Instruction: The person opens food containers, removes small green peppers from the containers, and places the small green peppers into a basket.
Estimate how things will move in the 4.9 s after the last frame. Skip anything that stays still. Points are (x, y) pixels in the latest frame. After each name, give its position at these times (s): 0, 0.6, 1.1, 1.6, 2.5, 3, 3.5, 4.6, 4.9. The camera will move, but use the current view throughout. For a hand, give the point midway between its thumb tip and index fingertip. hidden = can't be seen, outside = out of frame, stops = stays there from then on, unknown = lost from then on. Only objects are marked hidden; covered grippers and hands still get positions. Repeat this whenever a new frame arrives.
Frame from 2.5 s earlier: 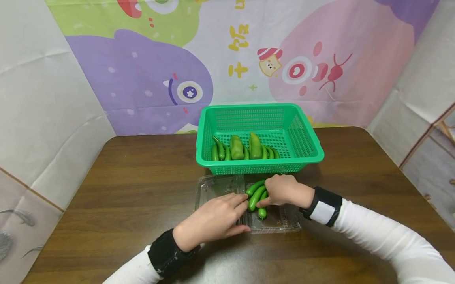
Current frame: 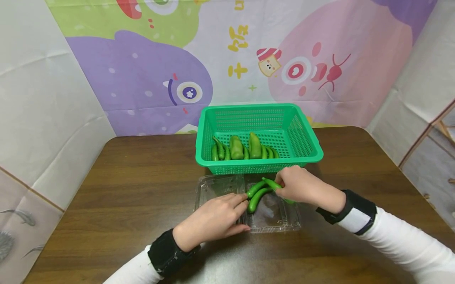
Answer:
small green pepper: (277, 189) (275, 179) (272, 157) (269, 139) (271, 128) (272, 130) (276, 141) (279, 150) (280, 150)
right hand: (275, 190) (267, 174) (265, 154) (264, 136) (264, 125) (269, 129) (270, 136) (276, 149) (276, 147)

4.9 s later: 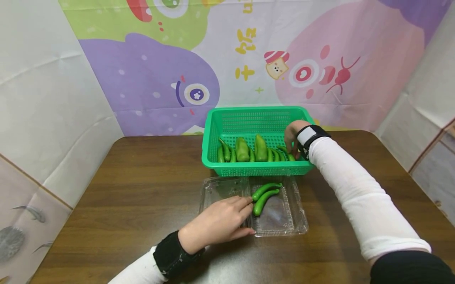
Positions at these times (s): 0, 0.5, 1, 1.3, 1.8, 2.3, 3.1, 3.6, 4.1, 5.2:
right hand: (282, 150) (283, 153) (283, 154) (283, 154) (284, 150) (283, 138) (277, 138) (271, 161) (268, 180) (259, 199)

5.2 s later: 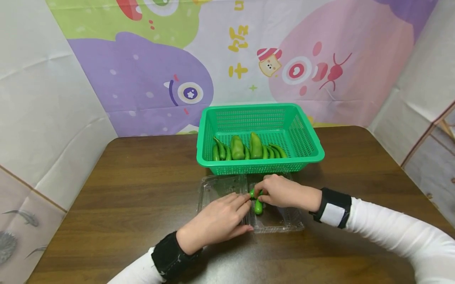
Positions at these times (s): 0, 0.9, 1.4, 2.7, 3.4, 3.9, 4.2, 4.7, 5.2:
small green pepper: (259, 202) (276, 207) (275, 203) (278, 191) (282, 159) (281, 141) (278, 134) (272, 127) (273, 125)
right hand: (254, 197) (267, 200) (266, 196) (270, 188) (274, 156) (272, 137) (269, 130) (265, 121) (268, 124)

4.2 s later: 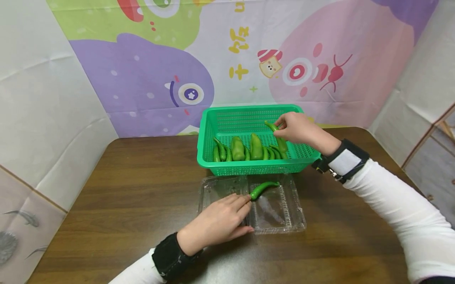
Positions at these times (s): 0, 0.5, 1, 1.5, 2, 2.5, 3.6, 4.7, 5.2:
small green pepper: (278, 135) (272, 128) (274, 126) (277, 133) (284, 147) (287, 151) stops
right hand: (270, 131) (265, 122) (268, 125) (273, 130) (279, 140) (281, 146) (283, 147) (279, 133) (270, 146)

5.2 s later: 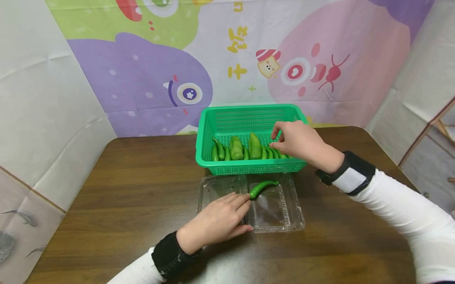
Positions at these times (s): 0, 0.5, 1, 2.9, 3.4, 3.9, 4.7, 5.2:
small dark green pepper: (262, 185) (262, 185) (258, 190) (269, 195) (269, 195) (266, 195) (268, 192) (270, 182)
right hand: (269, 145) (256, 173) (252, 181) (263, 190) (263, 190) (263, 197) (263, 189) (265, 180)

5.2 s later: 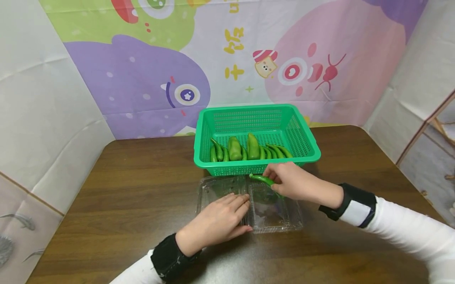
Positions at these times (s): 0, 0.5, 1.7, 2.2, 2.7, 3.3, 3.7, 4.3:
small dark green pepper: (269, 182) (272, 164) (277, 129) (283, 135) (288, 145) (289, 151) (290, 151) hidden
right hand: (264, 180) (266, 160) (273, 126) (280, 133) (281, 139) (283, 146) (286, 148) unknown

